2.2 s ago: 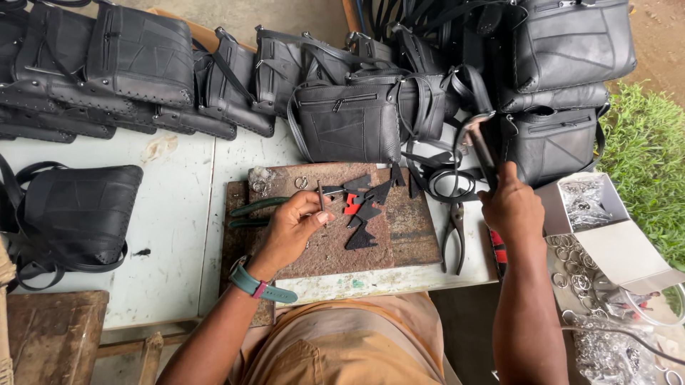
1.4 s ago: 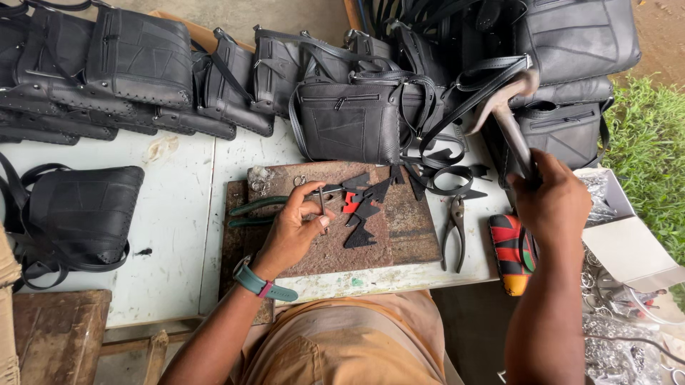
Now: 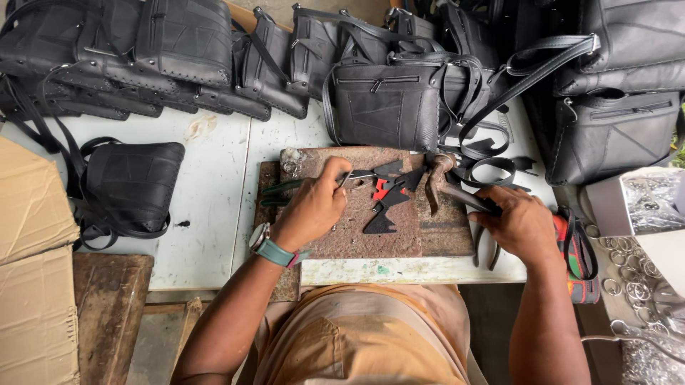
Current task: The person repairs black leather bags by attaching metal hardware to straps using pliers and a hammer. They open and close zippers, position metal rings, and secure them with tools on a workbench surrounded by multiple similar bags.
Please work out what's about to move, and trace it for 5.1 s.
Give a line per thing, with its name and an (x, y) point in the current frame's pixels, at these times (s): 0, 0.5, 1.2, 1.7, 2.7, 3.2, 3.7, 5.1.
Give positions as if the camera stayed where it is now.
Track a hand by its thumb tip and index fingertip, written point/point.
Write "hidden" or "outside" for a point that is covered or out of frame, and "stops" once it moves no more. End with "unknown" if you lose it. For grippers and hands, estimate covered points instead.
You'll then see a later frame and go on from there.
metal hammer: (462, 196) (464, 198) (489, 214) (489, 214) (489, 214) (457, 194) (491, 183) (478, 186)
thin metal hole punch: (344, 180) (350, 183) (358, 188) (338, 188) (326, 201) (368, 208) (370, 211) (381, 209)
black triangular leather tab: (394, 197) (394, 197) (401, 200) (405, 202) (386, 224) (391, 222) stops
left hand: (335, 195)/(339, 180) (380, 219)/(377, 220) (363, 214)/(363, 216) (330, 201)/(334, 180) (341, 214)/(337, 212) (370, 225)/(368, 217) (370, 228)/(369, 224) (386, 229)/(381, 222)
right hand: (470, 215)/(483, 196) (472, 201)/(477, 178) (395, 213)/(384, 205) (424, 180)/(402, 170) (402, 229)/(394, 211) (473, 205)/(482, 191) (491, 194)/(503, 180) (483, 186)/(494, 158)

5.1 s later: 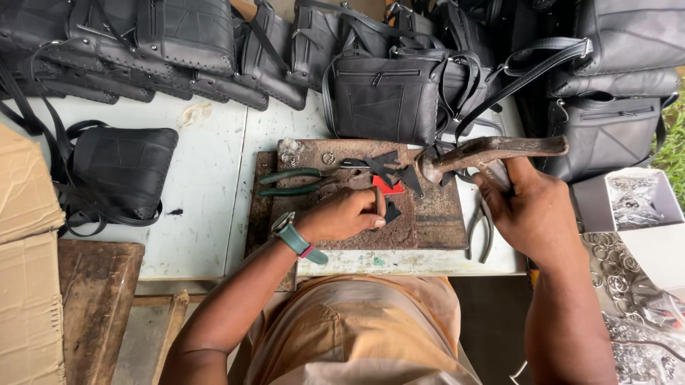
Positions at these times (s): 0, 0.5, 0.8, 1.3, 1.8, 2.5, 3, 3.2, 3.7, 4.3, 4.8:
metal hammer: (495, 169) (499, 177) (496, 178) (506, 166) (469, 185) (550, 183) (531, 156) (524, 153) (518, 161) (512, 157) (505, 165)
thin metal hole punch: (379, 201) (374, 203) (379, 208) (371, 215) (373, 216) hidden hidden hidden hidden hidden hidden
left hand: (383, 221)/(378, 214) (377, 222)/(375, 217) (377, 226)/(375, 220) (376, 229)/(372, 224) (377, 229)/(374, 223) (466, 201)/(466, 198) (446, 181)/(447, 181) (434, 200)/(437, 201) (451, 193)/(450, 188) (401, 171)/(411, 160) (282, 216)/(282, 203)
right hand: (481, 179)/(493, 152) (477, 184)/(493, 165) (473, 187)/(493, 179) (471, 175)/(480, 160) (468, 186)/(463, 177) (527, 198)/(558, 162) (506, 177)/(528, 149) (503, 170)/(526, 146) (502, 171)/(522, 149) (496, 158)/(515, 134) (463, 259)/(473, 213)

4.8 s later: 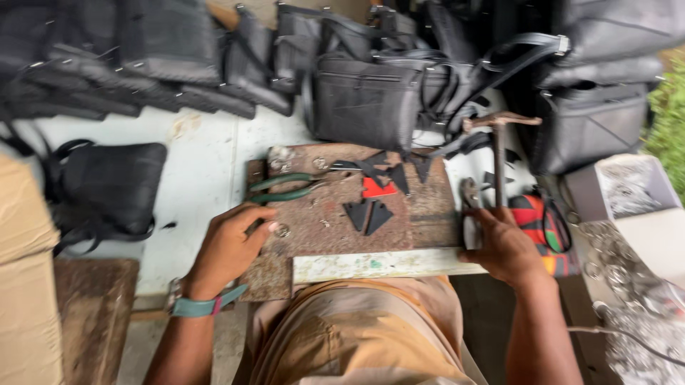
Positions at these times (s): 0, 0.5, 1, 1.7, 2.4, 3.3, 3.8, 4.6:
silver slip-joint pliers: (471, 209) (493, 186) (534, 173) (435, 182) (396, 194) (396, 205) stops
small metal ring: hidden hidden hidden (352, 180) (376, 175) (382, 179) (374, 179) (375, 181)
left hand: (274, 224)/(273, 210) (302, 227)/(301, 219) (340, 241)/(338, 244) (346, 184)/(353, 184) (365, 179)/(366, 174) (362, 189)/(364, 180) (355, 182)/(359, 175) (365, 188)/(362, 179)
right hand: (460, 257)/(468, 209) (499, 211)/(501, 200) (521, 200)/(506, 207) (425, 209)/(414, 212) (389, 213)/(396, 207) (387, 233)/(383, 240) (380, 234)/(379, 235) (391, 223)/(401, 212)

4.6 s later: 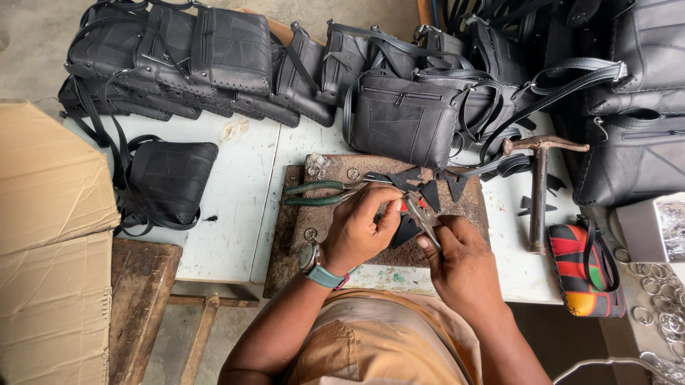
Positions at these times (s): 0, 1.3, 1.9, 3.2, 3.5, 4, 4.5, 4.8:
silver slip-joint pliers: (423, 218) (422, 220) (426, 220) (428, 214) (435, 210) (460, 209) stops
small metal ring: (407, 196) (416, 188) (418, 188) (420, 182) (430, 178) (430, 187) stops
left hand: (396, 202)/(394, 192) (407, 195)/(410, 184) (411, 193)/(411, 182) (404, 178)/(413, 178) (420, 185)/(425, 178) (418, 186)/(423, 186) (426, 190)/(424, 190) (424, 191)/(422, 193)
right hand: (420, 239)/(431, 229) (413, 244)/(407, 260) (424, 242)/(415, 262) (416, 233)/(411, 249) (419, 229)/(419, 238) (446, 226)/(454, 223) (459, 226)/(471, 214) (459, 226)/(470, 212)

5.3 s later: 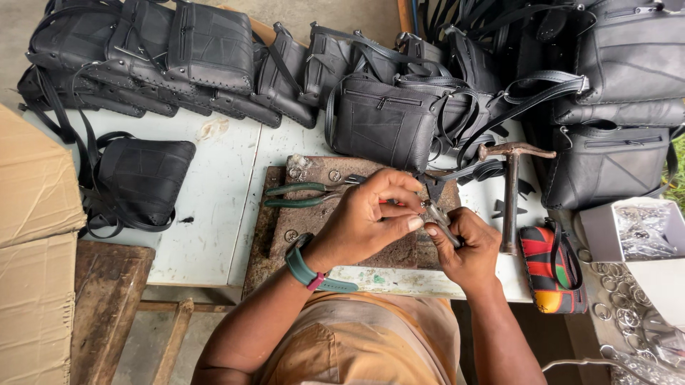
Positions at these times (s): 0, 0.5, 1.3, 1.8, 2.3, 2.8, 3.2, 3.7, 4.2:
left hand: (415, 217)/(416, 194) (410, 204)/(413, 196) (407, 201)/(407, 192) (411, 199)/(415, 195) (406, 201)/(410, 196) (405, 201)/(405, 196) (414, 208)/(411, 195) (409, 209)/(409, 202) (404, 211)/(402, 200)
right hand: (424, 225)/(455, 239) (426, 226)/(454, 233) (429, 227)/(453, 236) (428, 228)/(434, 222) (440, 225)/(455, 219) (441, 233)/(460, 230) (419, 228)/(439, 240) (419, 226)/(443, 241) (413, 226)/(433, 222)

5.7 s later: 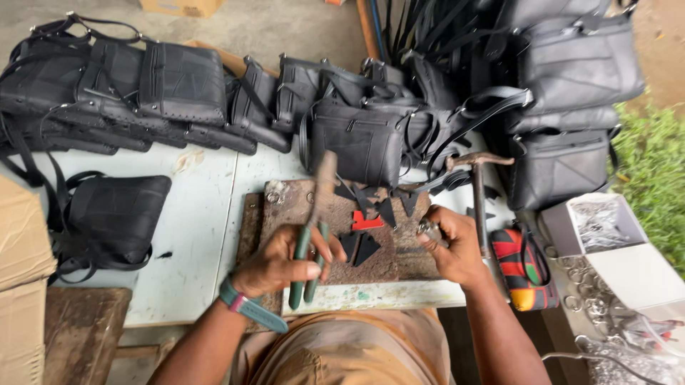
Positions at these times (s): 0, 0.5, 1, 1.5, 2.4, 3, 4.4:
silver slip-joint pliers: (430, 231) (456, 232) (451, 231) (448, 232) (457, 234) (443, 232) (446, 225)
green-handled pliers: (315, 222) (365, 248) (364, 248) (360, 247) (367, 245) (389, 197) (363, 237)
left hand: (310, 269)/(325, 259) (327, 285)/(358, 270) (321, 281)/(347, 267) (316, 277)/(334, 268) (323, 272)/(345, 261) (395, 246)/(393, 221) (335, 270)/(339, 257)
right hand: (415, 233)/(431, 232) (439, 233)/(453, 224) (444, 233)/(456, 224) (452, 234)/(458, 224) (461, 235)/(463, 225) (443, 232)/(449, 224) (452, 229)/(455, 219)

